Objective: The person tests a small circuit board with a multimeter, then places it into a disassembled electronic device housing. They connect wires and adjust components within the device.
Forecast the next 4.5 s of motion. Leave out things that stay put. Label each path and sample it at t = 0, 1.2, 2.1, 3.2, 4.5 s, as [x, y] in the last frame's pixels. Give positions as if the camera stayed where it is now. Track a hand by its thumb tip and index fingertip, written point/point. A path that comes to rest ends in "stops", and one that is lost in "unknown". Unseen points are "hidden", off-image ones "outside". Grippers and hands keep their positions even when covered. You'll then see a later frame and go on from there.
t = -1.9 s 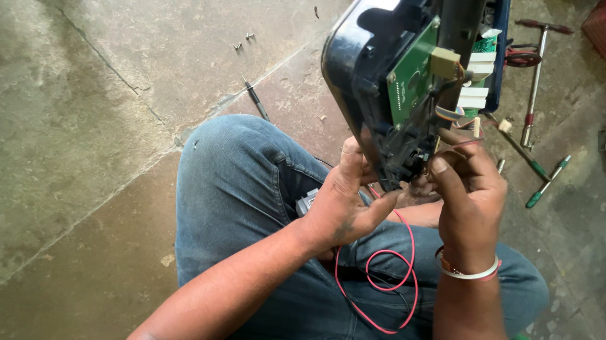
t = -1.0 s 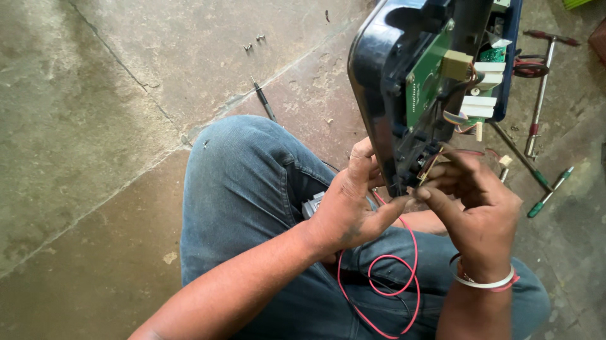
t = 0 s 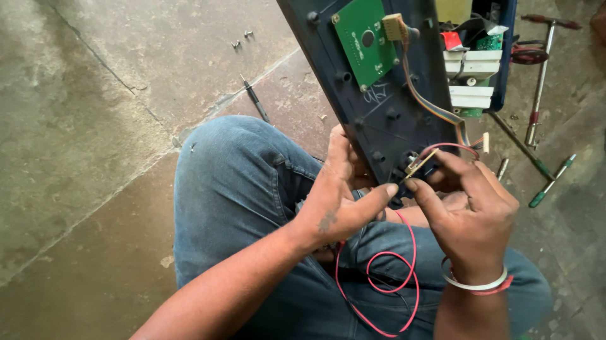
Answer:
dark blue plastic housing panel with display board and ribbon cable: [381, 85] [393, 96] [384, 90] [379, 94] [330, 22]
small green circuit board with red wire: [419, 165] [417, 185] [399, 180] [393, 183] [351, 120]
left hand: [391, 190]/[371, 126] [393, 189]/[382, 125] [390, 188]/[375, 123] [389, 189]/[368, 120] [357, 126]/[321, 66]
right hand: [410, 181]/[438, 153] [424, 191]/[441, 160] [406, 197]/[423, 163] [404, 201]/[415, 164] [465, 170]/[465, 163]

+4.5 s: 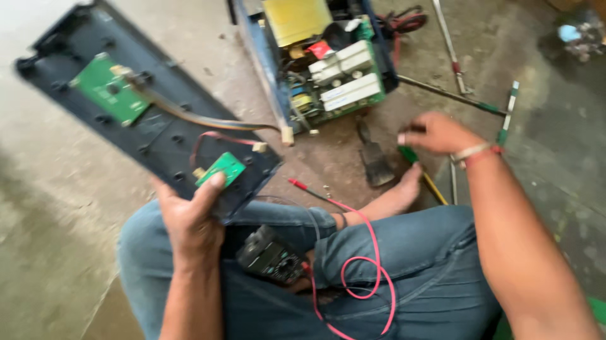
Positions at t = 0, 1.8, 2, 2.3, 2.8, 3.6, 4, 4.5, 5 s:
dark blue plastic housing panel with display board and ribbon cable: [147, 113] [210, 221] [214, 223] [217, 222] [218, 228] [218, 240] [219, 238] [224, 231] [226, 231]
small green circuit board with red wire: [221, 172] [213, 244] hidden hidden hidden hidden hidden hidden hidden
left hand: [220, 178]/[174, 141] [410, 192]/[422, 184] [412, 189]/[427, 185] [412, 189]/[430, 187] [415, 186]/[437, 189] [420, 199]/[422, 185] [416, 199]/[424, 182] [420, 178]/[441, 189] [426, 172]/[438, 181]
right hand: [405, 141]/[406, 133] [516, 40]/[567, 13] [515, 43]/[569, 6] [517, 40]/outside [516, 40]/[569, 5] [515, 38]/outside [517, 39]/outside [516, 37]/outside [522, 40]/outside

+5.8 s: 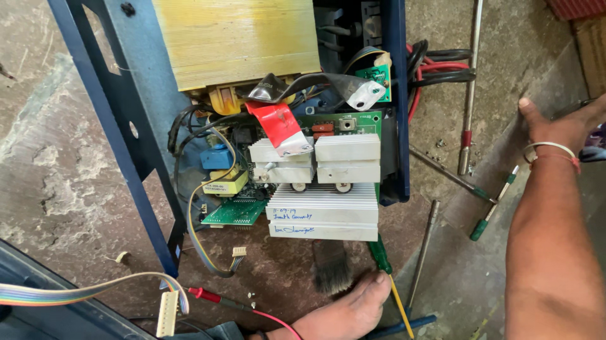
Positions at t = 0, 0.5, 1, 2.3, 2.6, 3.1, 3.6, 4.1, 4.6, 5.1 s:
dark blue plastic housing panel with display board and ribbon cable: [40, 310] [49, 308] [49, 308] [20, 256] [35, 267] [35, 282] [37, 283] [34, 287] [31, 284] [34, 280]
small green circuit board with red wire: hidden hidden hidden [66, 330] [42, 328] hidden hidden hidden hidden hidden
left hand: [380, 286]/[385, 281] [385, 281]/[384, 274] [386, 279]/[387, 271] [382, 281]/[389, 283] [373, 284]/[380, 280] [373, 286]/[377, 274] [372, 282]/[373, 273] [372, 280]/[372, 271] [371, 280]/[371, 271] [373, 290]/[379, 274]
right hand: [527, 117]/outside [528, 115]/outside [528, 116]/outside [502, 126]/[582, 103] [503, 128]/[599, 102] [504, 133]/[601, 105] [505, 132]/[601, 105] [501, 132]/[593, 105] [499, 133]/[591, 105] [502, 130]/[596, 104]

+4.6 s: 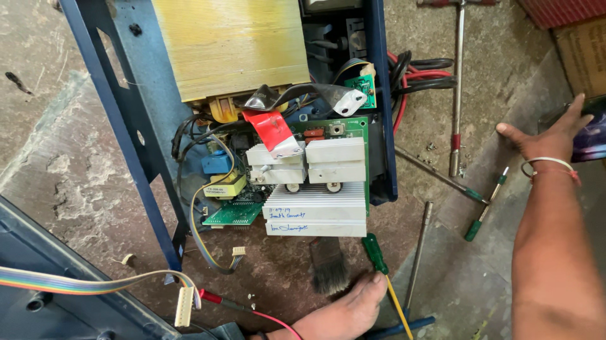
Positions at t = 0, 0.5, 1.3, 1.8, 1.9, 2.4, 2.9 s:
dark blue plastic housing panel with display board and ribbon cable: [49, 296] [52, 291] outside outside outside outside outside
left hand: [377, 283]/[378, 274] [380, 293]/[386, 277] outside outside outside outside outside
right hand: [500, 132]/[591, 101] [503, 129]/[596, 99] [487, 177]/[489, 158] outside outside outside outside

